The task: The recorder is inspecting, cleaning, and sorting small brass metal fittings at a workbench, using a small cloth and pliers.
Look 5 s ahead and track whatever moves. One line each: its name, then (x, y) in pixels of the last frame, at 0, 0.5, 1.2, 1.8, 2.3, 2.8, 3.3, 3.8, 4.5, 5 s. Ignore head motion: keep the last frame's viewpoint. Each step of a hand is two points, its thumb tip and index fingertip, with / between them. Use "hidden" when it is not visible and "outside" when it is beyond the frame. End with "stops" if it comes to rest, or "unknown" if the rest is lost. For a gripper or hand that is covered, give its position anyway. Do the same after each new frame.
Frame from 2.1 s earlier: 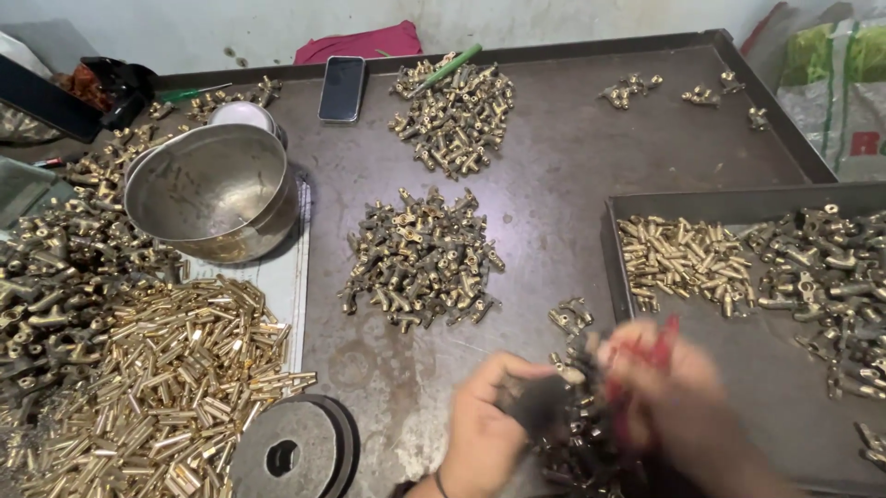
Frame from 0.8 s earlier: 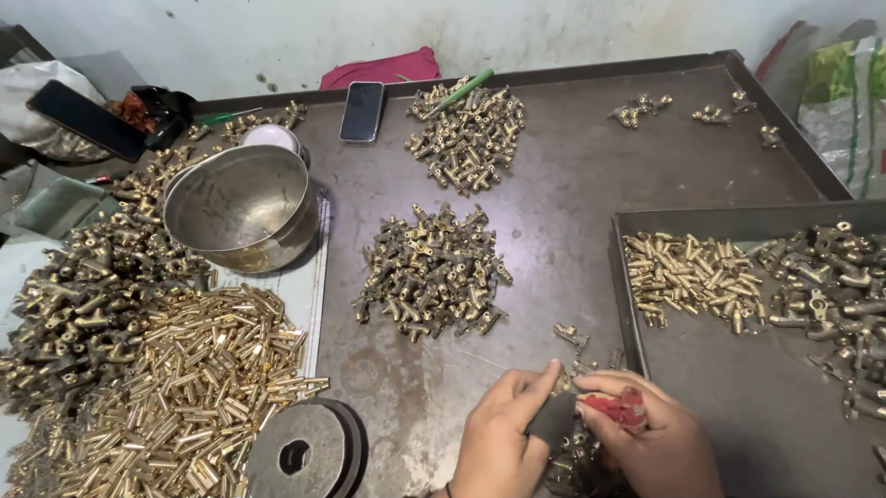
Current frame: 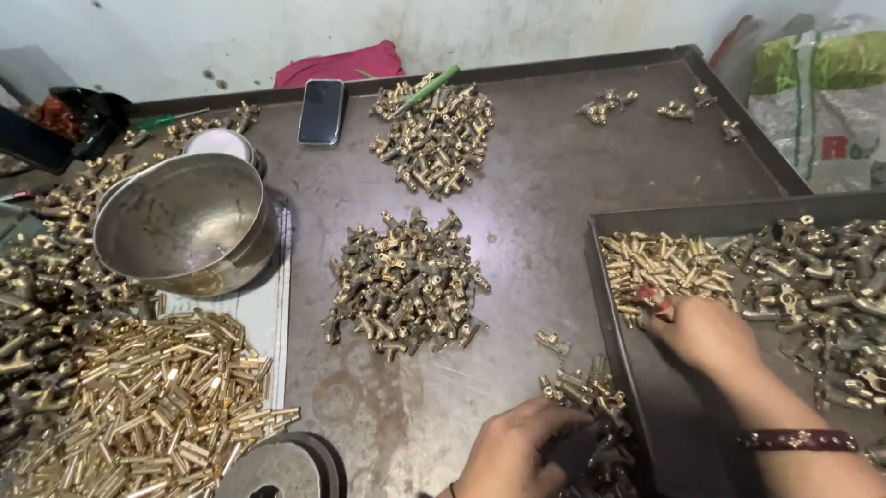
red-handled pliers: (653, 303) (627, 397) (626, 432) (648, 408) (689, 398) (685, 387) (723, 359) (627, 309) (665, 426) (661, 398)
small dark grey cloth: (565, 445) (570, 435) (545, 435) (564, 388) (557, 369) (484, 351) (391, 292) (600, 451) (559, 423) (555, 429)
brass valve fitting: (551, 343) (551, 343) (551, 343) (551, 343) (573, 354) (479, 342) hidden hidden hidden hidden
small brass nozzle: hidden (570, 389) (582, 396) (592, 403) (630, 375) hidden hidden hidden hidden hidden
left hand: (551, 463)/(580, 417) (552, 439)/(569, 376) (559, 435)/(561, 424) (558, 409)/(588, 371) (550, 370)/(572, 340) (481, 350)/(487, 318) (381, 297)/(376, 250) (588, 466)/(624, 429) (567, 421)/(582, 395) (561, 409)/(564, 393)
right hand: (646, 325)/(668, 322) (598, 382)/(579, 382) (589, 432)/(586, 417) (608, 419)/(604, 404) (654, 391)/(654, 364) (652, 387)/(644, 361) (691, 359)/(686, 350) (627, 323)/(636, 308) (642, 399)/(648, 379) (624, 400)/(616, 396)

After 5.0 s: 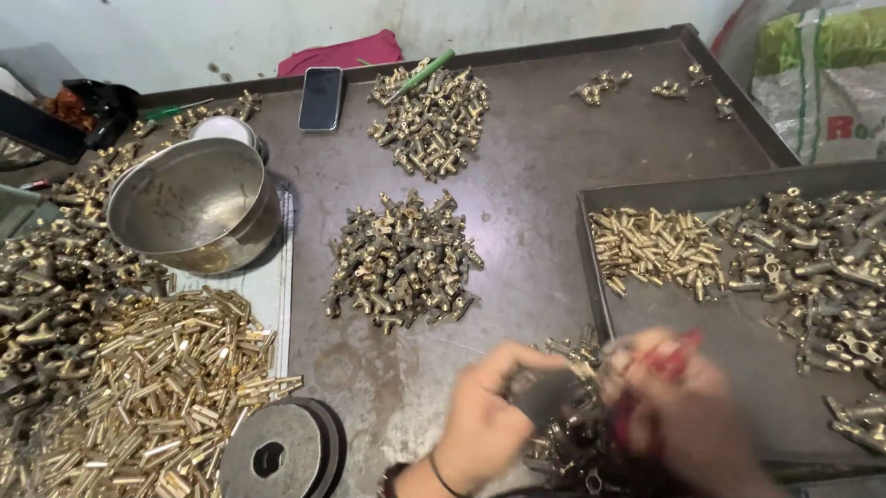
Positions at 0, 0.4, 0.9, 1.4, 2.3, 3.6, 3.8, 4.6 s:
red-handled pliers: (651, 373) (530, 385) (597, 360) (599, 387) (692, 272) (612, 419) (624, 407) (623, 413)
small dark grey cloth: (544, 397) (465, 357) (504, 389) (508, 382) (494, 318) (539, 404) (537, 408) (561, 416)
brass fitting with nozzle: (576, 369) (487, 328) (531, 366) (540, 372) hidden hidden hidden hidden
left hand: (550, 379)/(553, 364) (470, 353)/(476, 322) (516, 386)/(521, 365) (518, 377)/(523, 367) (487, 322)/(492, 284) (550, 395)/(560, 397) (549, 408)/(555, 397) (569, 408)/(581, 369)
right hand: (616, 376)/(608, 373) (534, 384)/(535, 382) (567, 372)/(566, 360) (569, 388)/(566, 371) (673, 282)/(677, 273) (584, 404)/(578, 383) (583, 411)/(582, 392) (608, 411)/(597, 393)

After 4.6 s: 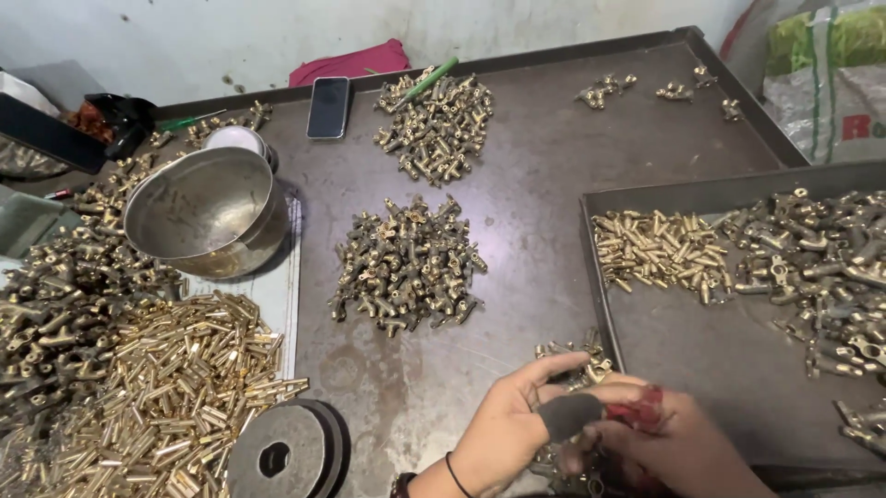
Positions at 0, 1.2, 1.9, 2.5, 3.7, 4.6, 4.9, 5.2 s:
red-handled pliers: (634, 412) (637, 410) (684, 383) (636, 280) (683, 365) (658, 383) (620, 414) (599, 436)
small dark grey cloth: (569, 414) (552, 408) (405, 284) (528, 383) (511, 390) (473, 429) (463, 440) (515, 452)
small brass nozzle: hidden hidden hidden hidden (546, 361) (598, 368) (551, 419) hidden
left hand: (577, 406)/(590, 367) (535, 419)/(570, 342) (400, 294)/(395, 251) (521, 403)/(543, 367) (515, 393)/(532, 364) (471, 442)/(493, 406) (475, 445)/(487, 426) (512, 451)/(534, 416)
right hand: (619, 410)/(607, 392) (609, 414)/(603, 384) (659, 381)/(660, 357) (639, 299)/(656, 295) (661, 349)/(653, 348) (617, 373)/(612, 357) (576, 429)/(574, 407) (569, 440)/(560, 423)

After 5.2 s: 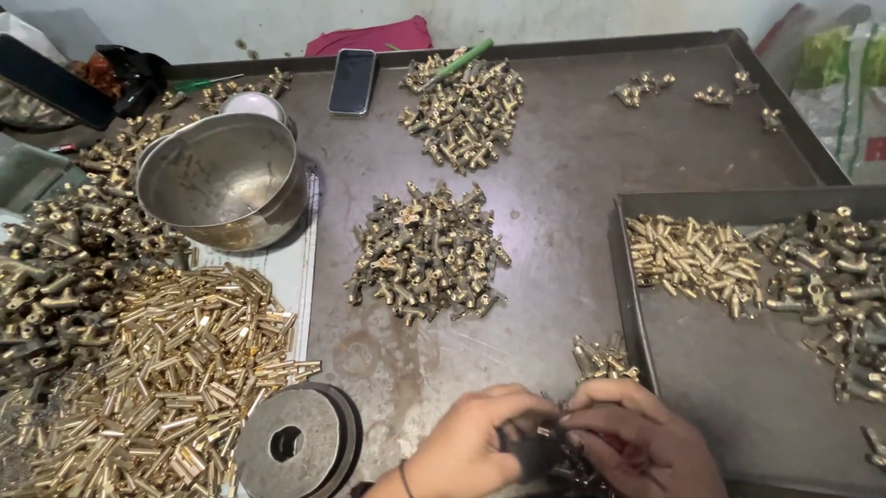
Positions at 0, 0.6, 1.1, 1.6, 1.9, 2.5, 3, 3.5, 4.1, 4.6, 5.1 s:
red-handled pliers: (616, 443) (643, 415) (673, 276) (731, 284) (698, 311) (666, 287) (669, 287) (644, 464) (618, 421) (548, 416) (520, 424)
small dark grey cloth: (533, 454) (426, 247) (570, 384) (560, 385) (566, 393) (581, 413) (571, 403) (539, 369) (554, 395) (477, 351) (472, 360)
brass fitting with nozzle: hidden hidden hidden hidden hidden hidden hidden (568, 356) (581, 389) (503, 327) (495, 332)
left hand: (530, 452)/(556, 418) (425, 255)/(412, 220) (559, 403)/(592, 369) (545, 399)/(575, 365) (551, 402)/(579, 371) (568, 418)/(600, 396) (563, 410)/(595, 383) (548, 373)/(562, 344) (564, 390)/(564, 408) (478, 351)/(494, 318) (473, 372)/(490, 327)
right hand: (584, 443)/(577, 426) (611, 417)/(606, 400) (675, 292)/(684, 277) (699, 308)/(697, 282) (695, 328)/(691, 297) (658, 310)/(669, 292) (649, 305)/(661, 294) (656, 471)/(617, 456) (598, 418)/(591, 394) (548, 421)/(545, 401) (527, 429)/(528, 408)

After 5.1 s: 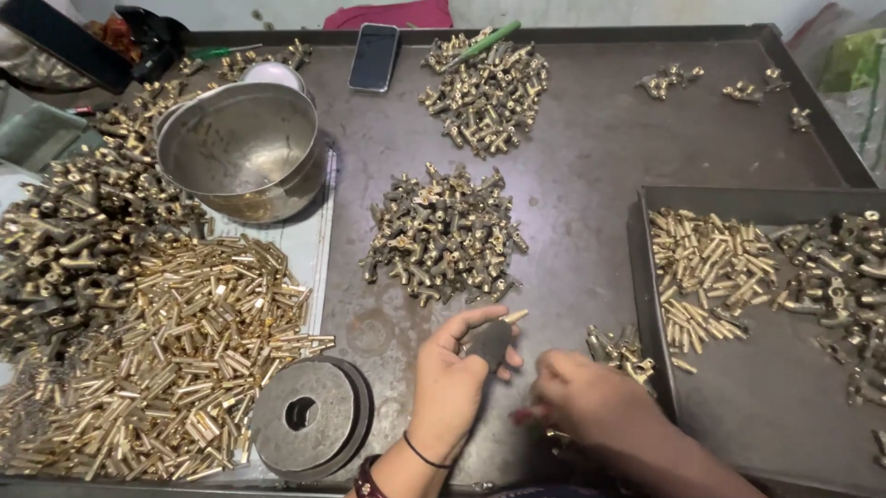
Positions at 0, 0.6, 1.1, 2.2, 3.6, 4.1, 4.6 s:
red-handled pliers: (532, 412) (608, 385) (648, 365) (653, 374) (707, 403) (716, 388) (666, 401)
small dark grey cloth: (489, 344) (540, 379) (474, 223) (581, 388) (557, 367) (562, 411) (564, 413)
brass fitting with nozzle: (514, 318) (570, 364) hidden hidden hidden hidden hidden
small brass nozzle: hidden hidden hidden (606, 358) (597, 363) (654, 359) (623, 386)
left hand: (489, 357)/(510, 312) (536, 384)/(554, 356) (470, 250)/(481, 229) (572, 390)/(603, 349) (574, 366)/(596, 350) (547, 400)/(576, 351) (558, 410)/(583, 382)
right hand: (539, 417)/(541, 397) (570, 392)/(580, 360) (615, 366)/(609, 350) (632, 372)/(619, 368) (672, 384)/(667, 376) (679, 371)/(666, 349) (634, 393)/(631, 375)

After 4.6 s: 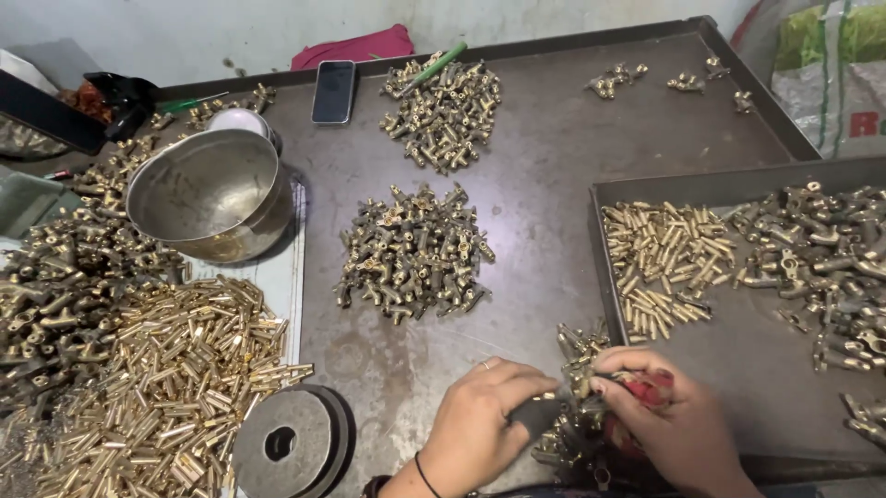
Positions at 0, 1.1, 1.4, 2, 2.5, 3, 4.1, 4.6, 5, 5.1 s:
red-handled pliers: (637, 393) (672, 380) (654, 369) (701, 308) (651, 321) (614, 380) (672, 393) (664, 422) (636, 423) (638, 423)
small dark grey cloth: (534, 418) (522, 399) (396, 268) (564, 395) (538, 376) (556, 386) (583, 385) (575, 433) (565, 421) (572, 426)
left hand: (529, 415)/(549, 384) (529, 397)/(537, 368) (389, 272)/(388, 248) (547, 404)/(575, 352) (527, 392)/(554, 354) (564, 388)/(579, 364) (583, 396)/(613, 365) (575, 432)/(584, 404) (568, 414)/(589, 370) (577, 419)/(595, 378)
right hand: (606, 389)/(601, 371) (644, 366)/(638, 330) (633, 385)/(646, 352) (703, 321)/(704, 306) (678, 338)/(687, 339) (586, 382)/(592, 357) (657, 377)/(677, 342) (624, 421)/(630, 407) (617, 431)/(600, 403) (612, 442)/(591, 421)

